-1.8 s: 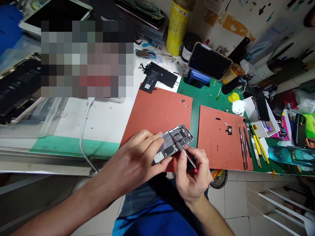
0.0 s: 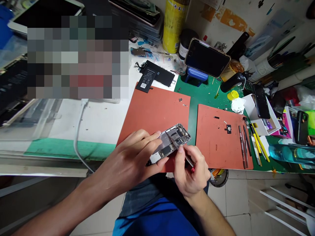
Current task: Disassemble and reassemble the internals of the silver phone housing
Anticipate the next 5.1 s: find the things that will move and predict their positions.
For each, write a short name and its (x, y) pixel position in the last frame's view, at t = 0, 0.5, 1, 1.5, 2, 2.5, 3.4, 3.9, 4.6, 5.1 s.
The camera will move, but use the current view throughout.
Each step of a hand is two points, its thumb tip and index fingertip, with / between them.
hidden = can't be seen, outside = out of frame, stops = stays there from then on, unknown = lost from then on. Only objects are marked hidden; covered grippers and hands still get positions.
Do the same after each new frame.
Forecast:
silver phone housing: (167, 144) (168, 144) (168, 144) (168, 144) (168, 143) (169, 143) (170, 144) (174, 141) stops
silver screwdriver with red cap: (183, 153) (189, 156) (192, 149) (191, 148) (191, 148) (192, 145) (198, 151) (204, 148) (204, 148) (201, 149)
left hand: (163, 155)/(166, 144) (163, 154)/(166, 143) (162, 153)/(170, 137) (161, 153)/(169, 138) (161, 152)/(173, 146) (163, 154)/(179, 141) (162, 153)/(179, 136) (163, 151)/(187, 131) (164, 152)/(184, 131) (169, 150)/(183, 132)
right hand: (179, 151)/(182, 148) (184, 151)/(190, 148) (188, 146)/(193, 144) (187, 148)/(190, 144) (187, 147)/(188, 145) (187, 143)/(188, 142) (193, 144)/(199, 142) (200, 147)/(208, 145) (199, 147)/(206, 144) (195, 148)/(202, 144)

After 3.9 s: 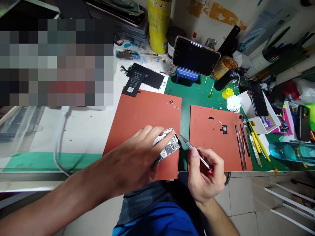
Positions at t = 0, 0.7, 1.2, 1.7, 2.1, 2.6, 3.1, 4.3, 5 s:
silver screwdriver with red cap: (196, 153) (196, 153) (193, 154) (192, 152) (190, 151) (190, 151) (189, 150) (186, 154) (186, 155)
left hand: (153, 158)/(177, 136) (155, 159)/(175, 136) (159, 157)/(174, 136) (154, 160)/(174, 142) (153, 160)/(169, 148) (155, 160)/(171, 146) (155, 160)/(171, 147) (155, 159)/(172, 148) (159, 159)/(171, 150)
right hand: (192, 153)/(199, 150) (191, 152)/(197, 149) (187, 153)/(193, 150) (186, 151)/(192, 148) (185, 150)/(189, 147) (184, 150)/(188, 147) (183, 148)/(186, 149) (180, 152)/(179, 150) (182, 152)/(182, 147)

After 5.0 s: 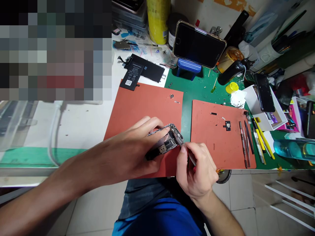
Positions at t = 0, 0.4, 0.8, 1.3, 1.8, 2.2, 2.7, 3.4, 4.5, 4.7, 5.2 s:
silver phone housing: (163, 142) (162, 141) (162, 142) (162, 142) (162, 142) (162, 143) (162, 142) (162, 145) (158, 147) (148, 152) (151, 178)
silver screwdriver with red cap: (188, 151) (188, 151) (188, 150) (189, 151) (189, 151) (189, 149) (189, 151) (208, 147) (191, 132) (185, 134) (186, 134)
left hand: (159, 155)/(171, 146) (157, 154)/(172, 145) (156, 154)/(172, 144) (155, 154)/(172, 143) (155, 153)/(174, 140) (155, 153)/(175, 138) (156, 151)/(173, 141) (152, 156)/(166, 146) (153, 152)/(161, 141) (144, 161)/(148, 140) (145, 172)/(142, 141)
right hand: (184, 148)/(183, 144) (183, 146)/(185, 142) (183, 145)/(184, 142) (184, 145)/(185, 143) (183, 144)/(185, 142) (183, 144)/(187, 142) (184, 144)/(185, 143) (207, 147)/(214, 147) (192, 140)/(191, 140) (184, 138)/(184, 137) (163, 163)/(158, 153)

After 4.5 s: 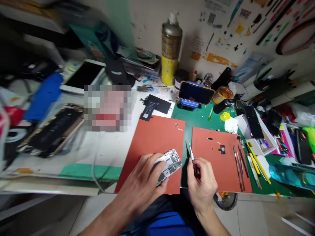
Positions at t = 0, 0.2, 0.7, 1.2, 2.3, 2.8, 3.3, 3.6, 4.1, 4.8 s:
silver phone housing: (165, 167) (158, 171) (160, 193) (162, 207) (169, 207) (170, 206) (172, 208) (172, 210) stops
left hand: (162, 171)/(168, 162) (155, 178)/(159, 162) (156, 188)/(154, 162) (159, 190)/(163, 169) (163, 198)/(166, 177) (162, 196)/(166, 179) (163, 200)/(168, 184) (164, 200)/(168, 183) (163, 200)/(169, 185) (165, 198)/(169, 181)
right hand: (193, 162)/(191, 162) (186, 160)/(186, 159) (169, 181)/(166, 172) (168, 187)/(168, 178) (169, 193)/(171, 187) (173, 194)/(173, 183) (174, 199)/(176, 185) stops

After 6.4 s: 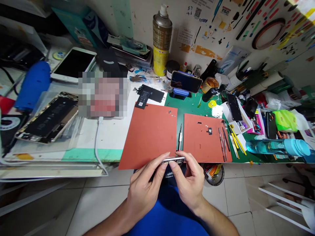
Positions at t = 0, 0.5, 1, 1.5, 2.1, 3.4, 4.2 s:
silver phone housing: (172, 167) (171, 173) (171, 172) (171, 172) (171, 174) (170, 177) (169, 172)
left hand: (163, 165)/(168, 155) (165, 163)/(166, 151) (165, 163)/(168, 151) (165, 164)/(169, 152) (165, 163)/(167, 151) (169, 157)/(168, 149) (165, 152)/(165, 144)
right hand: (173, 162)/(174, 154) (172, 160)/(173, 155) (171, 159)/(175, 151) (170, 160)/(175, 152) (170, 159)/(174, 152) stops

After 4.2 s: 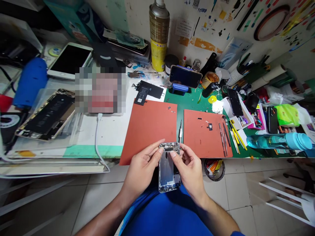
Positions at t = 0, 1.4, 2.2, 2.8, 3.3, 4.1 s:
silver phone housing: (169, 167) (161, 140) stops
small metal bracket: (169, 108) (169, 108) (169, 108) (170, 112) (159, 125) (159, 125)
left hand: (165, 147)/(164, 140) (158, 153)/(157, 138) (158, 153)/(159, 141) (162, 162)/(156, 130) (165, 163)/(159, 131) (165, 160)/(158, 129)
right hand: (172, 152)/(172, 148) (174, 135)/(171, 138) (173, 108)/(169, 109) (172, 110)/(171, 113) (164, 124)/(160, 128) (162, 123)/(159, 125)

